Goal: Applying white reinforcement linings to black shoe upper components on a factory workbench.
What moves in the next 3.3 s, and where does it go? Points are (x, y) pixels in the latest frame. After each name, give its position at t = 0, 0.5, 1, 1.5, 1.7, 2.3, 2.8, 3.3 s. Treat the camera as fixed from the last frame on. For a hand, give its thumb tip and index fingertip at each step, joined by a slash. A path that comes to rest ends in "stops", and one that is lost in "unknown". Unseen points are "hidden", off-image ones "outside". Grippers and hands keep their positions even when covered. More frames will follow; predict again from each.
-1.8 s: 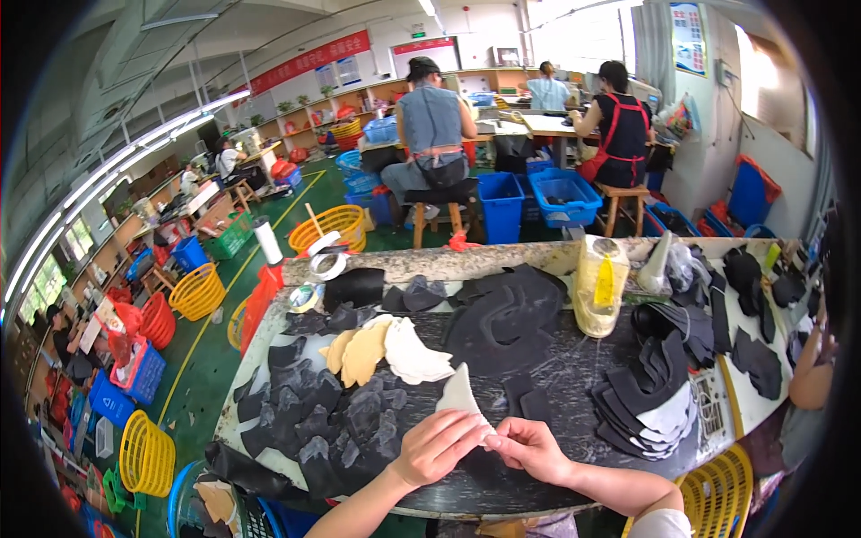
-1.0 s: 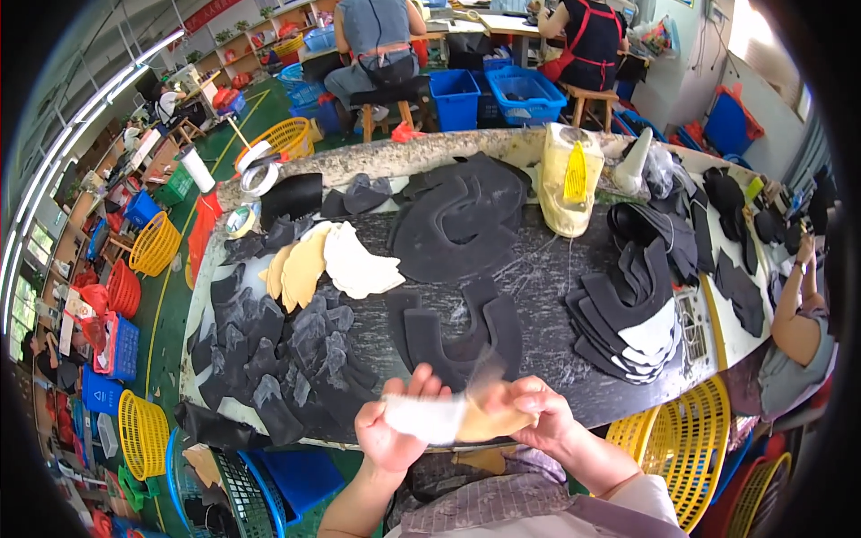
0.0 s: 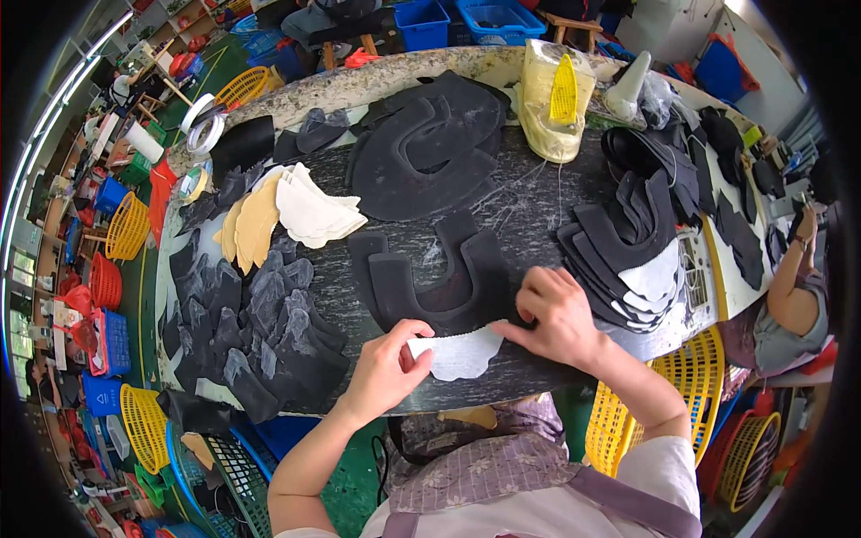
white reinforcement lining: (457, 354) (522, 316) (608, 255) (452, 379) (518, 389) (492, 409) (456, 375) (456, 375)
black U-shaped shoe upper: (444, 320) (533, 204) (571, 247) (500, 303) (411, 363) (427, 383) (411, 370) hidden
black U-shaped shoe upper: (363, 262) (363, 262) (438, 303) (416, 258) (469, 339) (456, 343) (474, 366) (455, 323)
white reinforcement lining: hidden hidden hidden hidden hidden (322, 212) (332, 263) (351, 260)
left hand: (431, 356)/(428, 335) (449, 360)/(441, 344) (431, 352)/(441, 314) (416, 342)/(431, 311) (470, 397)/(475, 369) (311, 205)/(315, 192) (346, 294)/(359, 272) (336, 303)/(339, 282)
right hand: (499, 338)/(515, 326) (553, 236)/(551, 217) (605, 268)/(602, 238) (476, 403)/(458, 374) (502, 483)/(485, 470) (500, 403)/(473, 363) (524, 401)/(507, 390) (422, 313)/(418, 316)

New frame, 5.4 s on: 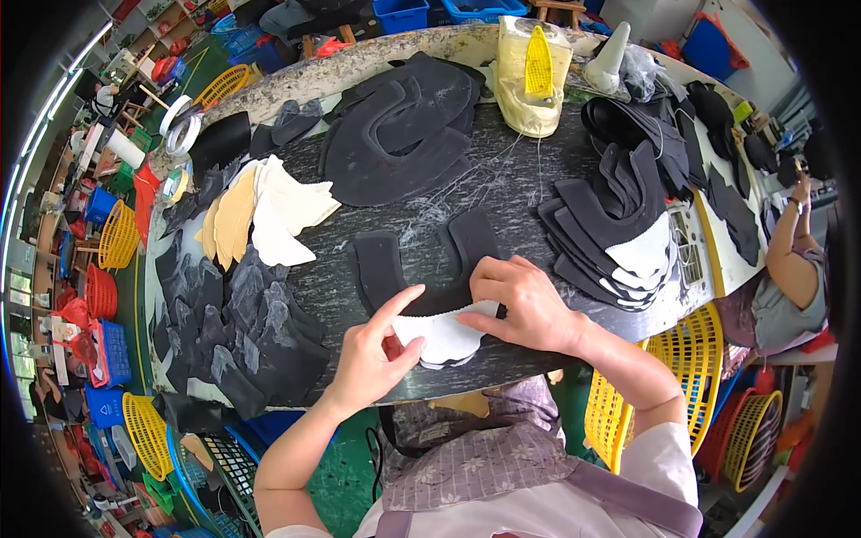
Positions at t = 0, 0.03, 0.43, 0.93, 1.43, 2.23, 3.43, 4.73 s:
white reinforcement lining: (277, 239) (277, 239) (277, 239) (210, 165) (266, 183) (435, 350) (428, 314) (432, 355)
black U-shaped shoe upper: (383, 168) (383, 168) (383, 168) (378, 136) (429, 286) (421, 273) (421, 273) hidden
black U-shaped shoe upper: hidden hidden hidden hidden hidden (375, 171) (375, 171) (402, 308)
left hand: (423, 343)/(419, 289) (423, 343)/(420, 289) (349, 295)/(325, 250) (246, 193)/(241, 184) (338, 197)/(346, 170) (464, 395)/(422, 381) (412, 314)/(404, 283) (313, 252)/(319, 228)
right hand: (466, 322)/(483, 307) (465, 322)/(483, 308) (421, 232)/(438, 220) (387, 127)/(390, 118) (467, 331)/(449, 307) (454, 371)/(463, 378) (462, 301)/(475, 289) (421, 317)/(406, 300)

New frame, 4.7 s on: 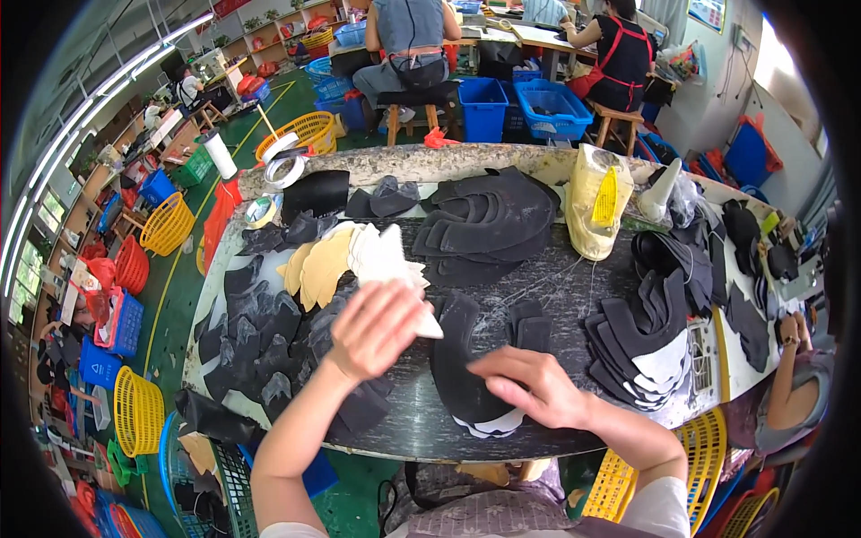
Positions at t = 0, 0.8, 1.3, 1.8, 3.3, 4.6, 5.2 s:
white reinforcement lining: (394, 276) (485, 428) (433, 462) (481, 402) (484, 423) stops
black U-shaped shoe upper: hidden hidden hidden (508, 227) (526, 349) (492, 384) (492, 384)
white reinforcement lining: hidden hidden hidden (389, 270) (382, 270) (388, 270) (375, 241)
left hand: (410, 322)/(423, 305) (467, 455)/(469, 448) (401, 490)/(427, 470) (462, 397)/(468, 371) (381, 296)/(384, 277) (395, 287)/(396, 275) (361, 276)/(361, 270)
right hand: (490, 393)/(478, 378) (488, 448)/(497, 454) (482, 499)/(489, 475) (505, 402)/(517, 397) (439, 383)/(454, 369) (424, 307)/(429, 301) (412, 299)/(407, 294)

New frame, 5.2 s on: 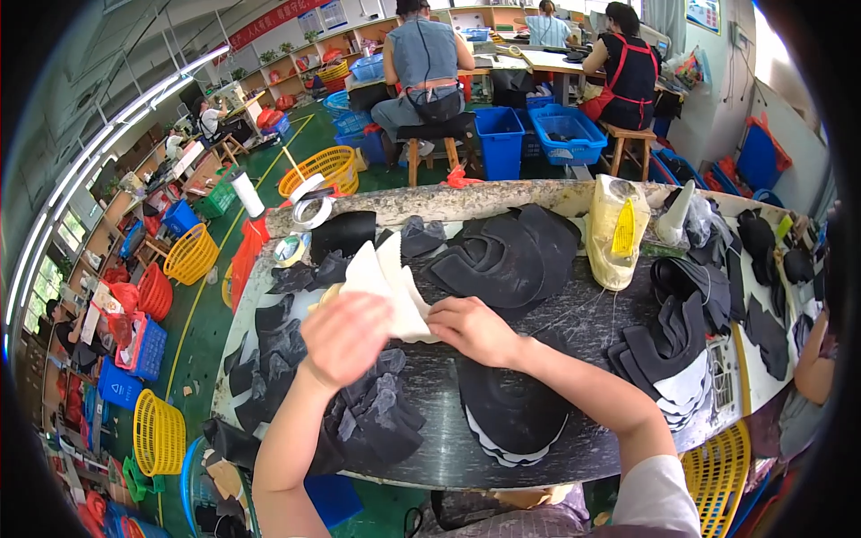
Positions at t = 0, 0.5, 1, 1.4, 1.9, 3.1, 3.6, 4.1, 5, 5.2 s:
white reinforcement lining: (400, 285) (512, 308) (548, 299) (550, 345) (520, 423) (523, 433) (526, 431) (526, 431) hidden hidden
white reinforcement lining: (373, 285) (490, 325) (516, 309) (381, 313) (392, 328) (392, 328) (392, 328) (402, 305) (492, 464) (449, 518)
black U-shaped shoe upper: hidden hidden hidden hidden (508, 273) (508, 273) (514, 216) (498, 415) (512, 408) (512, 408)
tan backing paper: hidden hidden hidden hidden hidden hidden hidden hidden (532, 469) (555, 489)
left hand: (389, 320)/(388, 314) (427, 369)/(428, 365) (461, 389)/(472, 374) (437, 373)/(437, 354) (512, 470)/(513, 457) (501, 427)/(494, 410) (523, 324)/(524, 283) (412, 348)/(415, 334) (463, 466)/(480, 464) (422, 475)/(425, 495)
right hand: (436, 337)/(431, 332) (525, 337)/(515, 353) (555, 339)/(543, 355) (569, 365)/(561, 387) (524, 455)/(541, 470) (548, 411)/(570, 404) (548, 244)/(547, 232) (507, 428)/(506, 408) (552, 475)/(562, 481) (551, 475)/(556, 477)

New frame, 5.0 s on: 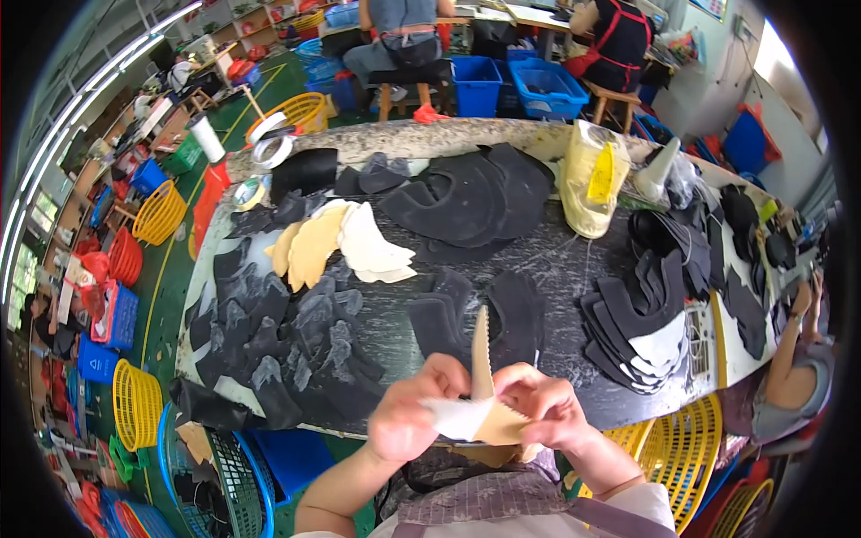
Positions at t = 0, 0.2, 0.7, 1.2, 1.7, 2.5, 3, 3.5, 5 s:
white reinforcement lining: (457, 416) (409, 476) (493, 380) (491, 382) (491, 382) hidden hidden hidden hidden
black U-shaped shoe upper: (457, 208) (457, 208) (457, 208) (458, 210) (469, 132) (490, 354) (490, 354) (490, 354) hidden
white reinforcement lining: hidden hidden (382, 241) (382, 241) (377, 240) (480, 335) (451, 409) (484, 447) (522, 351)
white reinforcement lining: hidden hidden hidden hidden hidden (384, 285) (384, 285) (384, 285) (406, 304)
black U-shaped shoe upper: hidden hidden hidden hidden (492, 239) (492, 239) (492, 239) (492, 239) (491, 330)
tan backing paper: (502, 424) (527, 447) (525, 449) hidden hidden hidden hidden hidden hidden
tan backing paper: hidden hidden hidden hidden hidden hidden (499, 422) (533, 448) hidden
left hand: (426, 417)/(445, 415) (378, 426)/(382, 450) (469, 385)/(467, 359) (407, 302)/(395, 275) (376, 268)/(381, 253) (435, 421)/(433, 386) (403, 412)/(415, 423) (484, 469)/(484, 429) (456, 380)/(474, 363)
right hand: (524, 433)/(534, 440) (523, 432)/(528, 435) (525, 368)/(537, 365) (488, 254)/(484, 230) (503, 165)/(502, 151) (465, 393)/(468, 399) (525, 434)/(537, 439) (507, 455)/(510, 442) (482, 402)/(472, 391)

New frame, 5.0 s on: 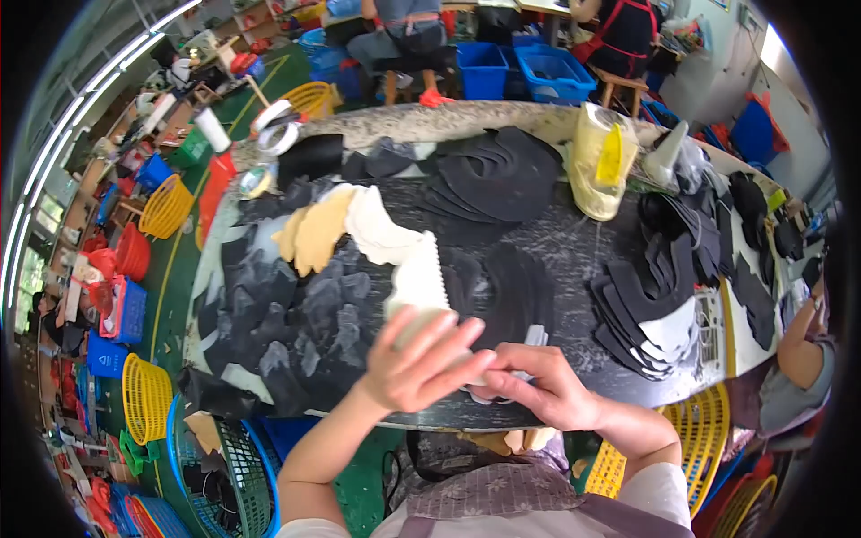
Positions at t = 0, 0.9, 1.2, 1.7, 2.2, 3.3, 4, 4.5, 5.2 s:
white reinforcement lining: (420, 289) (357, 461) (486, 377) (490, 352) hidden hidden hidden hidden hidden
black U-shaped shoe upper: (504, 316) (482, 336) (482, 336) (489, 318) (619, 327) hidden (671, 295) stops
black U-shaped shoe upper: (504, 182) (504, 182) (504, 182) (504, 182) (504, 182) (501, 193) (482, 372) (487, 388) (487, 388)
white reinforcement lining: hidden hidden hidden (395, 231) (395, 231) (370, 222) (394, 225) (430, 279) (474, 412)
white reinforcement lining: hidden hidden hidden hidden hidden hidden (372, 217) (400, 262) (405, 256)
left hand: (469, 366)/(488, 348) (320, 468)/(358, 456) (468, 383)/(460, 356) (471, 359)/(472, 336) (422, 342)/(419, 327) (393, 244)/(393, 238) (432, 280)/(431, 267) (450, 357)/(450, 346) (448, 403)/(454, 404)
right hand: (495, 388)/(485, 377) (517, 452)/(511, 425) (518, 379)/(523, 370) (548, 322)/(576, 311) (623, 348)/(652, 288) (509, 225)/(516, 219) (485, 370)/(476, 351) (481, 339)/(470, 350) (513, 426)/(514, 431)

